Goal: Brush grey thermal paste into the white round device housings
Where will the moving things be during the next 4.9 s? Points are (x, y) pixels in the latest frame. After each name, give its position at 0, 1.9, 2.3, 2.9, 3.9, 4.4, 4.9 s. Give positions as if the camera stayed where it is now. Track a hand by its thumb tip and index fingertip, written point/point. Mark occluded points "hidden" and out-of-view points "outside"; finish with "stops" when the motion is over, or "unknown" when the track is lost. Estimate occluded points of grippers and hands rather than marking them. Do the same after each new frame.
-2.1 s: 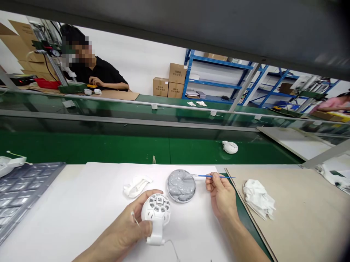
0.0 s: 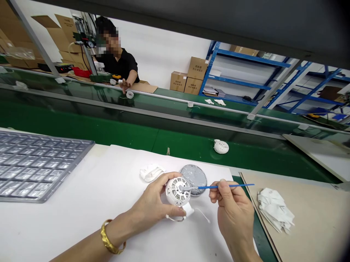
blue paste brush: (219, 187) (233, 177) (228, 176) (227, 175) (223, 173) (228, 174) (221, 178)
white round device housing: (178, 191) hidden (72, 133) (72, 133) (72, 133) (72, 133) hidden
white round device housing: (221, 147) (221, 147) (221, 147) (188, 138) (167, 162) (166, 191) (167, 190)
right hand: (221, 182)/(217, 186) (231, 173)/(228, 174) (226, 174)/(223, 173) (225, 172)/(220, 172) (228, 167)/(226, 173) (232, 170)/(231, 175) (229, 173)/(225, 178)

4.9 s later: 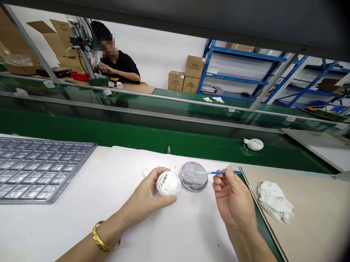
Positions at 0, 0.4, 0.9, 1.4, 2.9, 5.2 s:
blue paste brush: (220, 172) (222, 173) (226, 174) (221, 176) (211, 195) (227, 169)
white round device housing: (168, 184) (167, 185) (166, 194) (163, 190) (157, 194) (58, 144)
left hand: (176, 196)/(172, 174) (165, 183)/(168, 168) (173, 210)/(170, 186) (173, 206)/(167, 176) (170, 214)/(166, 181) (120, 133)/(115, 120)
right hand: (227, 167)/(224, 172) (228, 167)/(224, 172) (232, 169)/(227, 175) (228, 171)/(223, 177) (208, 193)/(205, 193) (226, 165)/(223, 168)

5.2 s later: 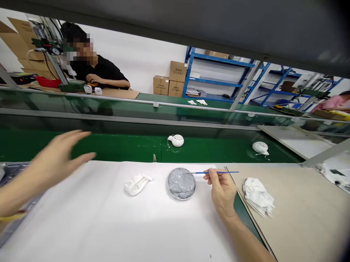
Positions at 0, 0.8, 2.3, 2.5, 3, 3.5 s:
blue paste brush: (213, 172) (209, 173) (208, 169) (207, 170) (206, 180) (196, 191)
white round device housing: (177, 140) (166, 136) (152, 218) (154, 220) (156, 212) (155, 215)
left hand: (94, 147)/(88, 133) (166, 142)/(170, 136) (155, 237)/(158, 199) (160, 243)/(160, 202) (166, 232)/(159, 194) (165, 234)/(160, 198)
right hand: (211, 170)/(209, 172) (209, 168)/(207, 173) (210, 164)/(209, 171) (210, 165)/(210, 171) (209, 172)/(208, 180) (199, 182)/(198, 191)

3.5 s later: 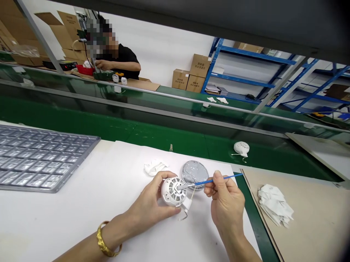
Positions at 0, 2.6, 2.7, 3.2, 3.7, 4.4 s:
blue paste brush: (211, 181) (229, 170) (230, 172) (237, 174) (229, 174) (222, 172)
white round device housing: (174, 191) (76, 128) (76, 128) (76, 128) (76, 128) hidden
white round device housing: (241, 148) (241, 148) (241, 148) (208, 137) (181, 129) (185, 190)
left hand: (179, 210)/(177, 180) (140, 128)/(141, 113) (172, 138)/(182, 129) (208, 143)/(205, 138) (182, 135)/(178, 125) (183, 210)/(182, 182)
right hand: (216, 173)/(213, 182) (234, 169)/(227, 168) (235, 169)/(229, 170) (236, 170)/(233, 172) (229, 169)/(225, 171) (228, 168)/(224, 172)

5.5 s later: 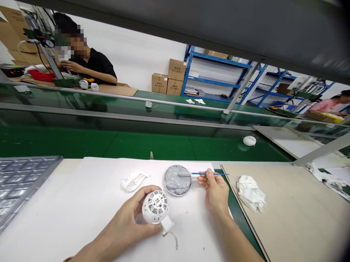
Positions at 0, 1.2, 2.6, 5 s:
blue paste brush: (204, 174) (204, 174) (192, 189) (204, 174)
left hand: (163, 226)/(160, 193) (163, 225)/(160, 194) (163, 229)/(161, 193) (117, 145)/(108, 124)
right hand: (208, 169)/(206, 174) (210, 167)/(210, 173) (195, 181)/(194, 185) (211, 167)/(208, 174)

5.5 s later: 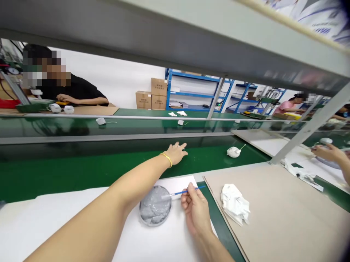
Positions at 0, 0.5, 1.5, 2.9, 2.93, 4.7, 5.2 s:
white round device housing: (156, 153) (144, 149) (79, 255) (82, 246) (85, 245) hidden hidden
left hand: (183, 158)/(188, 153) (150, 150)/(148, 143) (116, 259)/(114, 219) (124, 243)/(119, 211) (125, 243)/(120, 211) (13, 227)/outside unknown
right hand: (191, 184)/(190, 191) (188, 186)/(188, 189) (185, 194)/(184, 192) (188, 186)/(189, 188) (187, 187)/(188, 190) unknown

